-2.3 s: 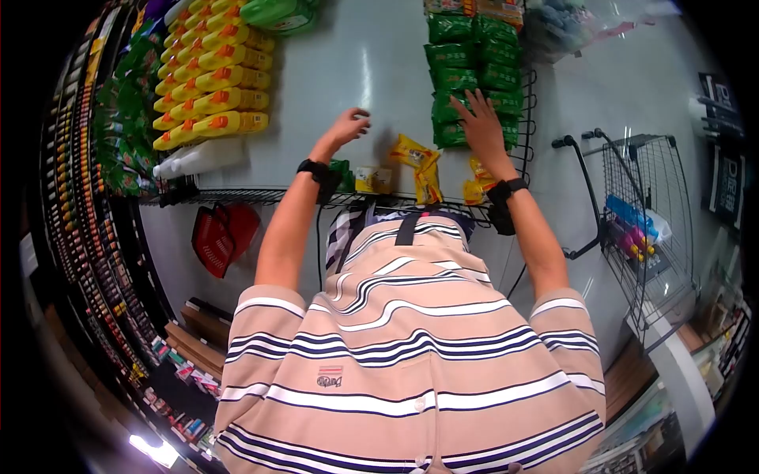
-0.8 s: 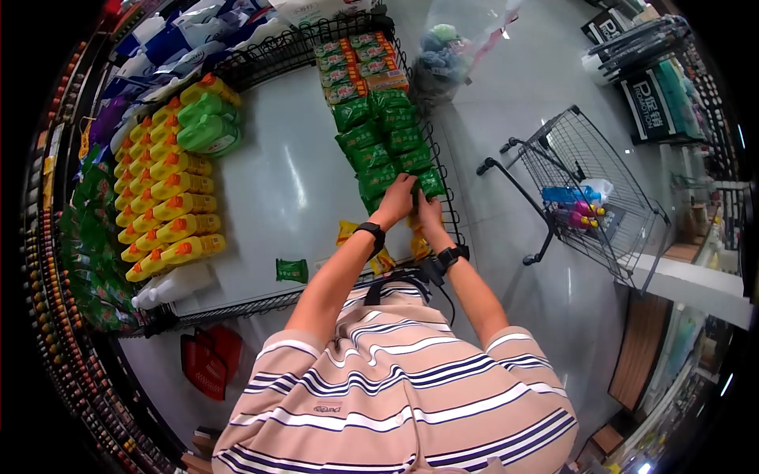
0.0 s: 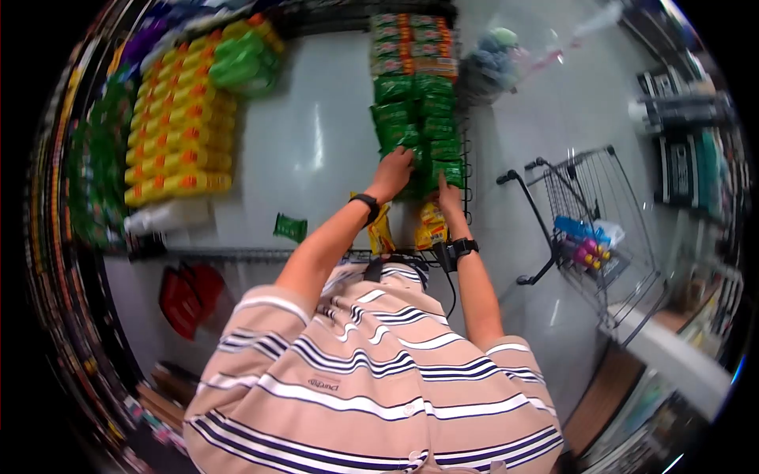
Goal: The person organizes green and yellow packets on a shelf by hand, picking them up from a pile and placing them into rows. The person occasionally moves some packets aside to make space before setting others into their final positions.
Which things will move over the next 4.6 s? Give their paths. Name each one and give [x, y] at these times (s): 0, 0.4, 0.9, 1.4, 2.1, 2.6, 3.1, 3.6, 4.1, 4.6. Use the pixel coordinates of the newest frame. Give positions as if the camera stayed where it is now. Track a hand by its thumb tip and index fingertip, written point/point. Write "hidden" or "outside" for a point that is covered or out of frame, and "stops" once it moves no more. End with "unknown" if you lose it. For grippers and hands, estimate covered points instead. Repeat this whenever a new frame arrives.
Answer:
green packet: [291, 226] [278, 225] [268, 224] [309, 210] [387, 188] [388, 178] [393, 177] [405, 183] stops
yellow packet: [358, 200] [358, 200] [358, 200] [358, 200] [358, 200] [358, 200] [358, 200] [358, 200] [358, 200] [376, 213]
yellow packet: [431, 226] [431, 226] [431, 226] [431, 226] [431, 226] [431, 226] [431, 226] [431, 226] [431, 226] [436, 211]
left hand: [411, 166]/[409, 158] [309, 191]/[310, 188] [290, 229]/[288, 228] [394, 174]/[395, 158] [397, 162]/[384, 141] [380, 113]/[371, 112] [386, 104]/[376, 105] [421, 118]/[419, 90] [416, 117]/[413, 90] [370, 214]/[371, 197]
right hand: [441, 170]/[433, 188] [347, 198]/[356, 202] [298, 225]/[307, 214] [372, 198]/[367, 199] [410, 181]/[397, 190] [415, 178]/[406, 185] [415, 176]/[405, 186] [419, 177]/[412, 187] [415, 188]/[412, 189] [426, 213]/[432, 213]

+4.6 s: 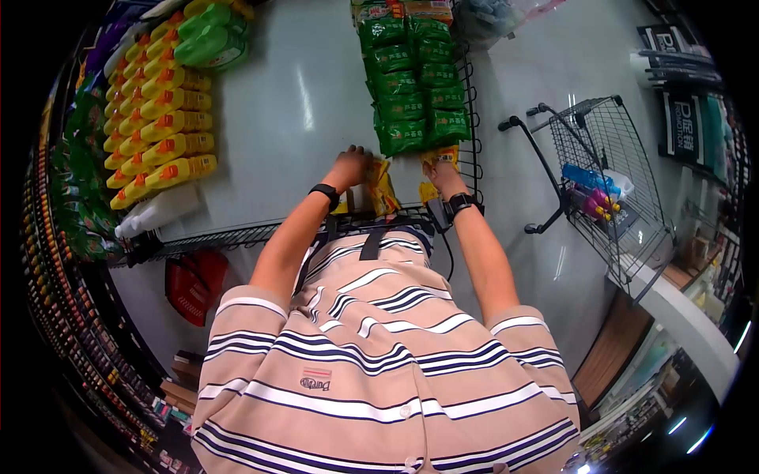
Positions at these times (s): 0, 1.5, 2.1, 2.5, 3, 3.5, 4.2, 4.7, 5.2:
yellow packet: [376, 172] [404, 175] [394, 180] [385, 172] [396, 165] [407, 165] stops
yellow packet: [384, 199] [384, 199] [383, 199] [380, 183] [394, 171] [406, 171] [414, 169] [406, 171] [406, 171]
small yellow and white box: [345, 203] [345, 203] [345, 203] [345, 203] [345, 203] [345, 203] [345, 203] [345, 203] [363, 194]
left hand: [369, 174]/[368, 155] [400, 144]/[388, 163] [384, 196]/[372, 185] [373, 171]/[367, 170] [387, 161]/[386, 162] [395, 162]/[384, 168] [400, 176]/[401, 173] [314, 192]/[307, 192] [352, 192]/[347, 193]
right hand: [429, 166]/[436, 166] [443, 164]/[441, 149] [411, 179]/[408, 172] [406, 169]/[402, 158] [407, 165]/[416, 153] [404, 182]/[412, 182] [430, 151]/[425, 154] [369, 187]/[375, 197] [365, 178]/[371, 180]

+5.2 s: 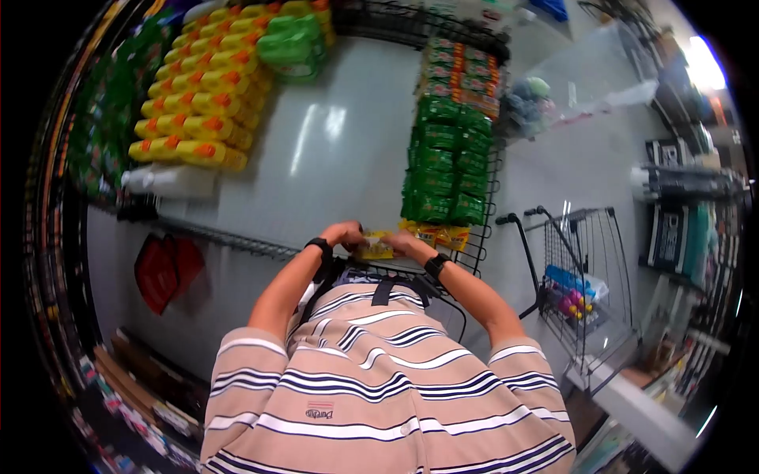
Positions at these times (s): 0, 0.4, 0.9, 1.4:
small yellow and white box: [376, 246] [423, 263] [424, 268] [410, 269]
left hand: [367, 242]/[362, 241] [409, 256]/[400, 247] [402, 265]/[397, 250] [364, 265]/[360, 254]
right hand: [381, 233]/[384, 237] [423, 259]/[431, 249] [421, 265]/[432, 258] [422, 262]/[431, 258]

